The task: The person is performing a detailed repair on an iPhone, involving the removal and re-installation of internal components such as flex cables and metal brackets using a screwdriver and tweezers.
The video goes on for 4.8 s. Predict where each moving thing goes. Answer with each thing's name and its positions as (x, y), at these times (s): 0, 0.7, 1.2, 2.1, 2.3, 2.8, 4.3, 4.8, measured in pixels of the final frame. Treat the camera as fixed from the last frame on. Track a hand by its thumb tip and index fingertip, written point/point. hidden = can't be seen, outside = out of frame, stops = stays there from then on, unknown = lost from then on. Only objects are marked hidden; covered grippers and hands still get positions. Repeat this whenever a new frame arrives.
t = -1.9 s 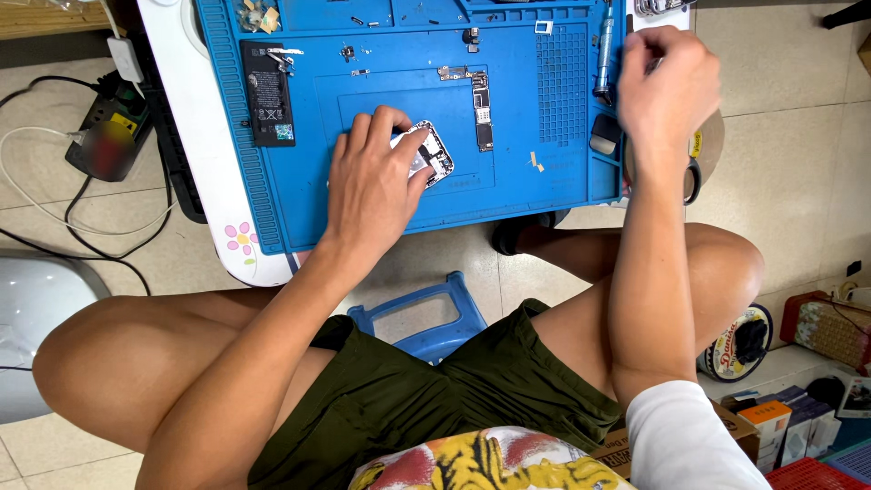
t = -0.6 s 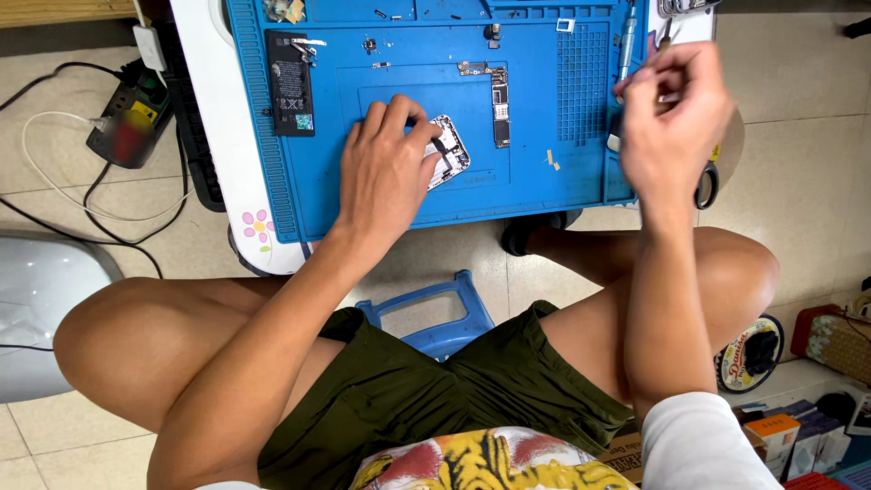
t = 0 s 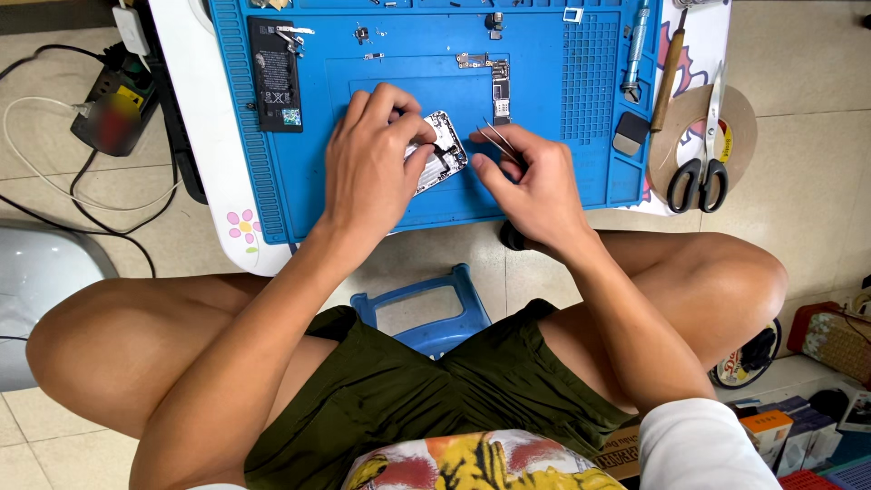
silver iPhone rear housing: (416, 155) (399, 150) stops
curved metal tweezers: (504, 146) (478, 174) (471, 189) (462, 197) (461, 200) (461, 199) (465, 183) (468, 184)
black flex cable: (438, 150) (431, 177) (436, 181) (432, 179) stops
left hand: (429, 148)/(425, 141) (423, 177)/(427, 181) (427, 190)/(433, 194) (432, 187)/(435, 178) (433, 188)/(434, 181) (433, 190)/(436, 180) (427, 187)/(434, 181) (425, 185)/(430, 178)
right hand: (477, 157)/(468, 141) (458, 181)/(451, 167) (451, 185)/(441, 179) (443, 186)/(444, 185) (441, 189)/(444, 186) (440, 187)/(441, 184) (440, 174)/(435, 173) (442, 172)/(439, 178)

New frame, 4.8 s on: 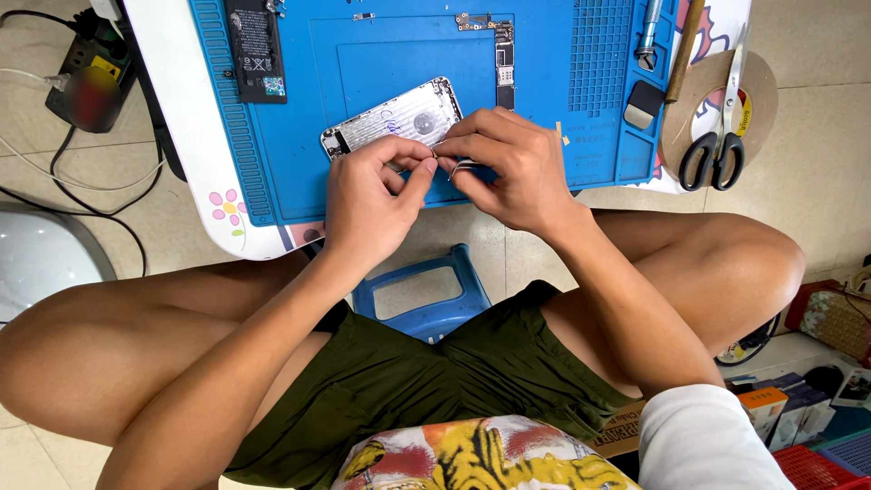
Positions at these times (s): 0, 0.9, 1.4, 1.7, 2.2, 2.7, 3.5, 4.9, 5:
curved metal tweezers: (471, 165) (471, 176) (482, 167) (486, 162) stops
black flex cable: (431, 155) (443, 150) stops
left hand: (425, 166)/(430, 158) (436, 160)/(442, 159) (442, 158)/(444, 161) (444, 159)/(446, 161) (444, 155)/(450, 154) (446, 154)/(450, 153) (451, 161)/(446, 163) stops
right hand: (443, 151)/(440, 158) (454, 158)/(454, 156) (455, 154)/(456, 159) (460, 157)/(456, 159) (463, 156)/(461, 156) (462, 154)/(458, 153) (460, 158)/(457, 160) stops

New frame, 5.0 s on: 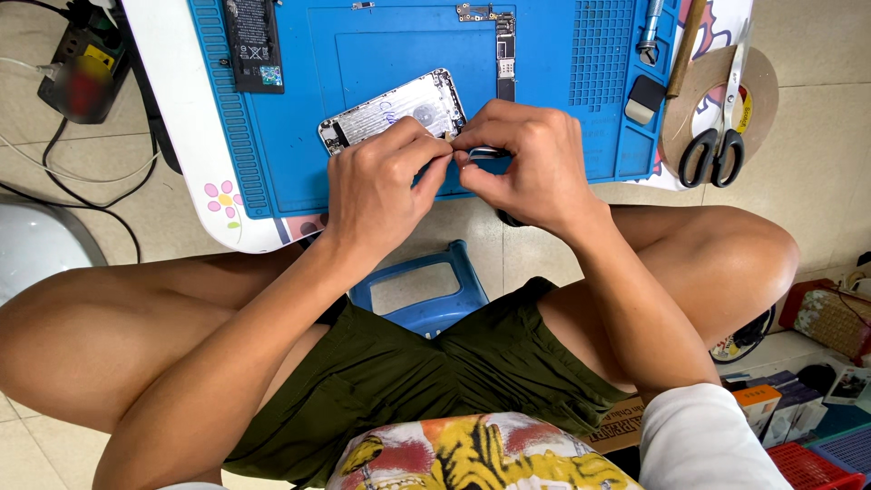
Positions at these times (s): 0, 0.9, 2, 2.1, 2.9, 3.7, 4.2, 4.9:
curved metal tweezers: (486, 152) (499, 127) (537, 100) (548, 95) (485, 135) (494, 103) stops
black flex cable: (448, 140) (443, 137) (426, 137) (426, 135) (441, 132) (439, 111) (441, 115) (436, 106)
tan adhesive backing strip: hidden (456, 130) (484, 112) (492, 109) hidden hidden hidden hidden
left hand: (444, 152)/(446, 158) (433, 140)/(436, 146) (415, 140)/(414, 144) (416, 138)/(415, 143) (429, 124)/(430, 129) (424, 105)/(424, 90) (429, 95)/(428, 104) (437, 116)/(429, 87)
right hand: (462, 155)/(458, 152) (478, 128)/(464, 125) (513, 106)/(503, 111) (524, 104)/(516, 110) (457, 135)/(457, 132) (463, 111)/(462, 112) stops

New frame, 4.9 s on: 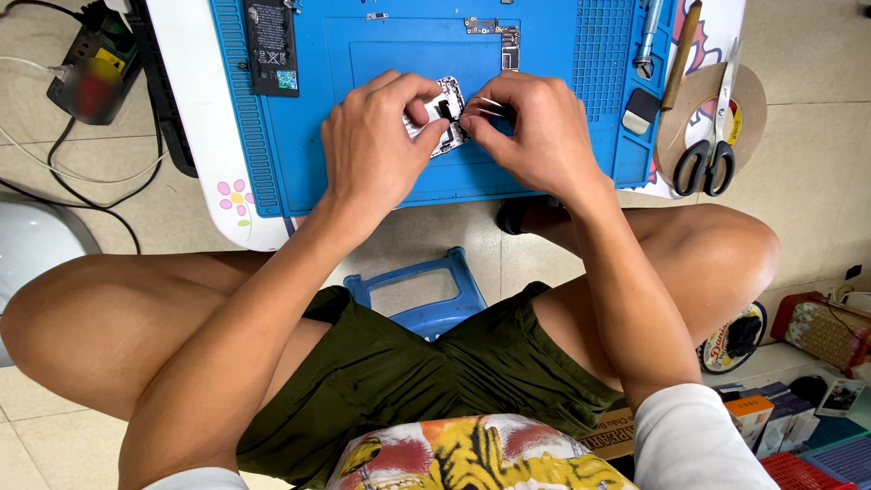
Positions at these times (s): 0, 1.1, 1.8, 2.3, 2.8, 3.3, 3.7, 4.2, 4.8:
curved metal tweezers: (494, 109) (492, 111) (488, 115) (487, 114) (487, 114) (483, 115) (480, 122) (473, 127) (482, 117)
left hand: (445, 122)/(438, 94) (454, 134)/(436, 83) (457, 137)/(432, 119) (454, 140)/(443, 111) (451, 140)/(445, 103) (454, 137)/(443, 83) (450, 140)/(445, 84) (444, 138)/(444, 94) (454, 137)/(439, 99)

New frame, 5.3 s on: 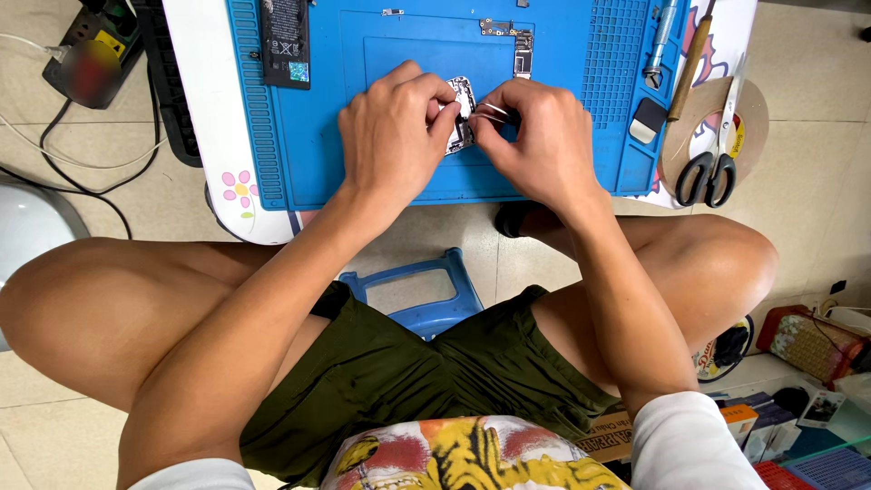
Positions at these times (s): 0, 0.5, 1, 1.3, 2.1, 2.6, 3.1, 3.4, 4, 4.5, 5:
silver iPhone rear housing: (449, 117) (453, 117) (455, 113) (455, 113) (454, 111) (448, 111) (447, 115) (446, 115) (446, 116) (428, 126) (454, 125)
curved metal tweezers: (495, 113) (499, 108) (499, 106) (497, 106) (497, 107) (492, 107) (533, 95) (512, 102) (503, 100) (507, 106) (553, 104)
black flex cable: (460, 122) (460, 119) (462, 116) (461, 116) (461, 114) (457, 104) (458, 107) (458, 107) (456, 105) (458, 108) (480, 91)
left hand: (453, 102)/(448, 105) (451, 101)/(449, 102) (447, 99)/(449, 108) (446, 99)/(446, 110) (446, 96)/(445, 104) (457, 107)/(448, 98) (461, 106)/(447, 98) (459, 104)/(448, 99) (458, 105)/(447, 98) (429, 89)/(415, 89) (434, 85)/(430, 89)
right hand: (481, 119)/(483, 123) (480, 118)/(485, 127) (482, 116)/(487, 125) (481, 115)/(486, 125) (483, 114)/(485, 116) (475, 113)/(489, 113) (503, 100)/(508, 112) (481, 110)/(486, 118) (481, 115)/(487, 112) (480, 114)/(482, 112) (508, 94)/(501, 106)

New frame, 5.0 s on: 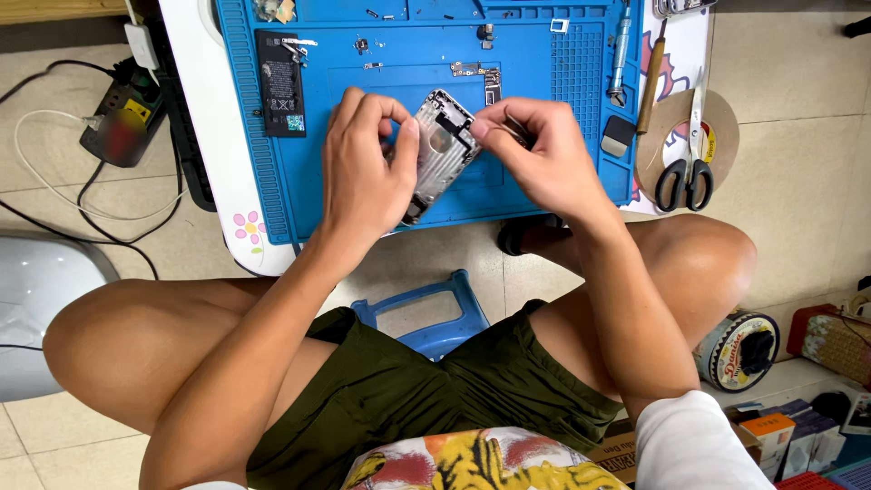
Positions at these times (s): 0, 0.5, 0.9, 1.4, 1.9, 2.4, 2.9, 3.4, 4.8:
silver iPhone rear housing: (430, 157) (464, 200) (466, 198) (461, 193) (465, 202) (470, 200) (469, 202) (467, 202) (456, 202)
curved metal tweezers: (516, 131) (545, 147) (549, 149) (535, 151) (528, 157) (546, 149) (549, 157) (550, 163) (534, 170)
black flex cable: (450, 125) (468, 157) (472, 157) (461, 153) (464, 161) (472, 162) (471, 165) (472, 167) hidden
left hand: (409, 123)/(406, 128) (462, 172)/(469, 151) (450, 163)/(469, 147) (457, 164)/(462, 140) (451, 171)/(468, 149) (456, 171)/(471, 149) (454, 175)/(469, 150) (448, 176)/(465, 154) (452, 148)/(445, 142)
right hand: (475, 125)/(471, 136) (489, 137)/(477, 146) (493, 134)/(477, 135) (474, 159)/(478, 155) (472, 162)/(475, 168) (486, 150)/(477, 154) (483, 148)/(476, 154) (481, 157)/(476, 160) (474, 155)/(456, 143)

